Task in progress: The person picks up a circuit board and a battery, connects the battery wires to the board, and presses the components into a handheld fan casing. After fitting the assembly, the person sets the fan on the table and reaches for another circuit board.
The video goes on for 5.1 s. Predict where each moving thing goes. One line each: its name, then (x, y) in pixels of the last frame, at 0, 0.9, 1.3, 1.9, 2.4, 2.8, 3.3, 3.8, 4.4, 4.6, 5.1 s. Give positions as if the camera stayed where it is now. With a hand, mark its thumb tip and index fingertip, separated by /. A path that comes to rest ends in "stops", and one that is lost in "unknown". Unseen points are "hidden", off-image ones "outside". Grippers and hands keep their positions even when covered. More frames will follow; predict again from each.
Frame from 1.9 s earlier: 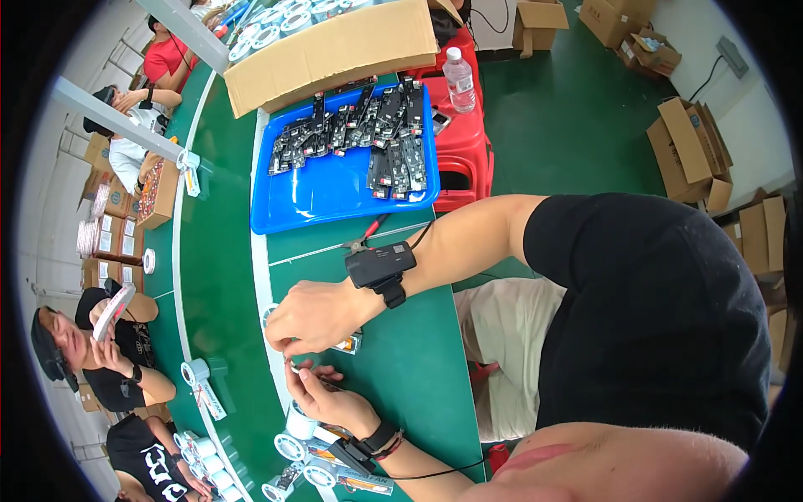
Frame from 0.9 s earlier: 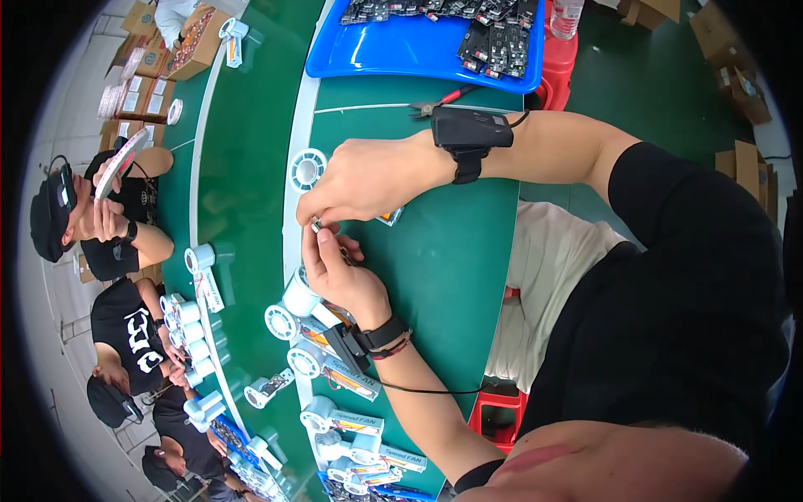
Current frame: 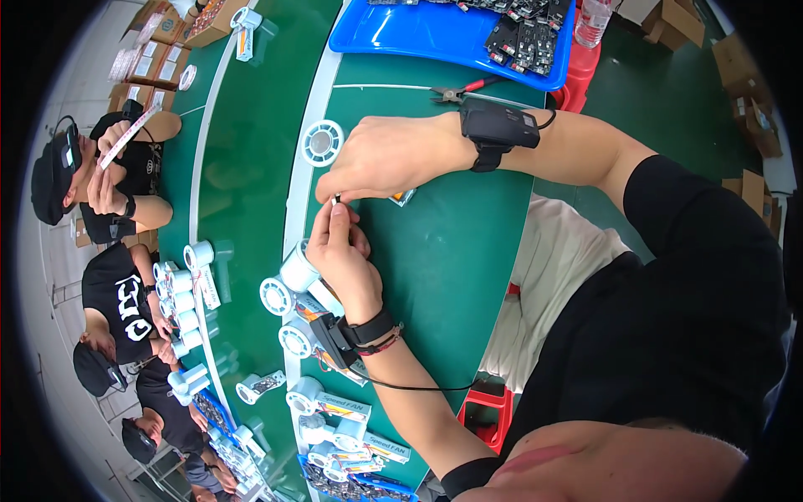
small black circuit board: (344, 218) (347, 218) (344, 225) (346, 222) (343, 225) (339, 233) (350, 225) (346, 224) (345, 229) (348, 227) (352, 204)
left hand: (332, 204)/(338, 192) (324, 202)/(342, 190) (319, 202)/(327, 183) (324, 202)/(325, 184) (322, 207)/(323, 191) (325, 214)/(327, 195) (323, 208)/(327, 194) (325, 202)/(335, 192) (330, 204)/(345, 198) (331, 203)/(346, 194) (351, 202)/(352, 188)
right hand: (348, 202)/(336, 192) (340, 197)/(337, 184) (332, 189)/(330, 180) (334, 195)/(318, 187) (336, 196)/(315, 195) (337, 203)/(305, 203) (340, 198)/(312, 199) (341, 195)/(318, 190) (341, 200)/(333, 186) (343, 204)/(333, 189) (333, 191)/(323, 183)

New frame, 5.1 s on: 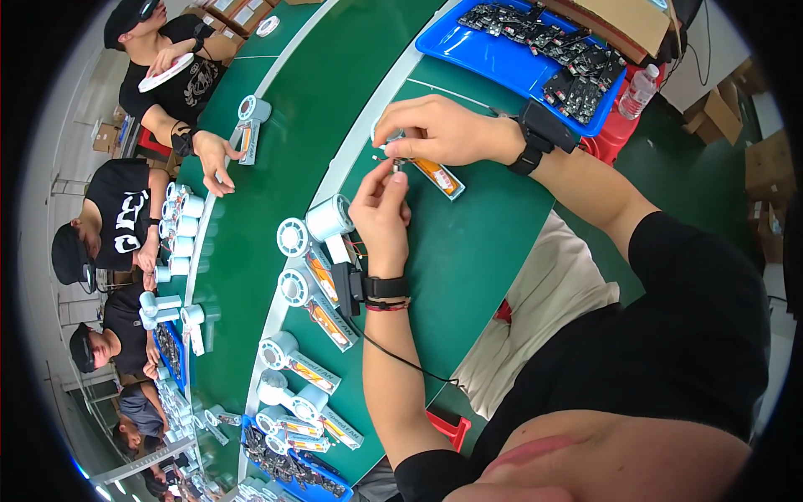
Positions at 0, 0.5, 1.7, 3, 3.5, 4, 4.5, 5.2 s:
small black circuit board: (397, 178) (409, 192) (387, 179) stops
left hand: (398, 175)/(400, 166) (425, 177)/(412, 166) (395, 173)/(382, 153) stops
right hand: (391, 157)/(383, 148) (395, 170)/(383, 166) (400, 161)/(396, 158) (396, 157)/(391, 157) (403, 153)/(382, 148) (401, 155)/(378, 147) (403, 155)/(386, 149) (400, 143)/(389, 139)

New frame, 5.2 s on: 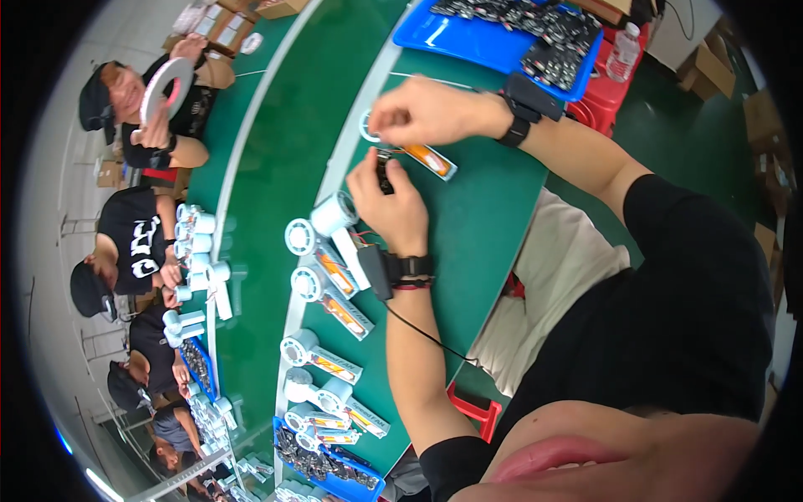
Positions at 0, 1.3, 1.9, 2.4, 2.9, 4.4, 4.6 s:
small black circuit board: (383, 173) (400, 170) (398, 168) (404, 161) hidden (401, 148) (408, 152)
left hand: (393, 164)/(377, 149) (408, 166)/(398, 146) (408, 162)/(396, 142) (410, 159)/(396, 138) (404, 159)/(398, 143) (411, 150)/(400, 133) (416, 152)/(407, 135)
right hand: (390, 134)/(379, 132) (412, 136)/(405, 134) (398, 123)/(388, 119) (398, 130)/(388, 126) (398, 134)/(393, 131) (413, 116)/(389, 109) (417, 121)/(393, 116)

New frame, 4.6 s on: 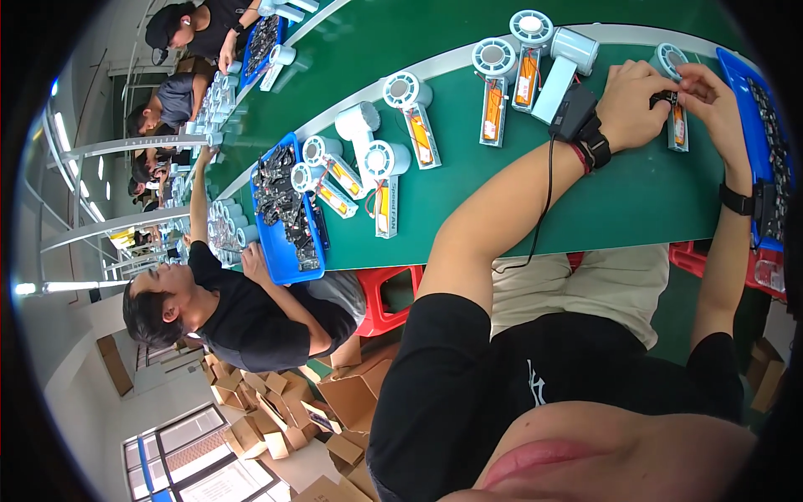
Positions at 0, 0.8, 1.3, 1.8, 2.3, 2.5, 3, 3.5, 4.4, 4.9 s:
small black circuit board: (661, 98) (664, 102) (666, 103) (668, 104) (669, 107) (652, 95) (645, 88) (647, 94) (648, 85) (647, 86)
left hand: (667, 107)/(674, 92) (667, 109)/(675, 100) (670, 111)/(679, 98) (670, 111)/(679, 100) (670, 112)/(679, 103) (659, 104)/(672, 90) (647, 98)/(659, 80) (647, 102)/(664, 89) (654, 100)/(672, 91) (654, 100)/(669, 84)
right hand: (683, 96)/(675, 71) (686, 101)/(678, 74) (689, 104)/(680, 73) (689, 106)/(678, 75) (688, 113)/(678, 82) (673, 96)/(667, 71) (673, 100)/(663, 69) (674, 106)/(660, 76) (682, 105)/(668, 77) (676, 99)/(669, 77)

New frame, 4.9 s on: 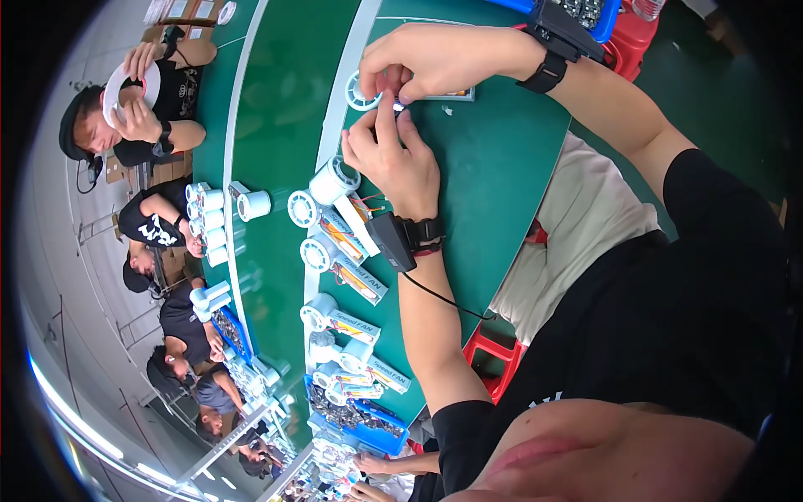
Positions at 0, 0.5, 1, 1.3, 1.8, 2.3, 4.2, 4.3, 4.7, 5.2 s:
small black circuit board: (386, 122) (396, 122) (374, 121) (368, 130) (381, 129) (373, 120) (411, 111) (411, 111) (405, 112) (404, 106)
light blue fan casing with orange battery: (410, 92) (414, 90) (397, 101) (393, 105) (394, 105) (399, 95) (401, 80) stops
left hand: (404, 115)/(390, 92) (411, 116)/(396, 87) (389, 113)/(367, 96) (380, 117)/(361, 102) (391, 119)/(369, 98) (385, 113)/(368, 98) (389, 92)/(392, 83) (387, 94)/(390, 85) (385, 96)/(389, 87) (387, 100)/(383, 93)
right hand: (406, 93)/(380, 93) (415, 88)/(390, 86) (391, 76)/(382, 73) (391, 108)/(405, 108) (379, 109)/(397, 106) (384, 93)/(389, 93) (413, 77)/(399, 71) (409, 77)/(395, 71) (399, 79)/(392, 69) (408, 84)/(400, 75)

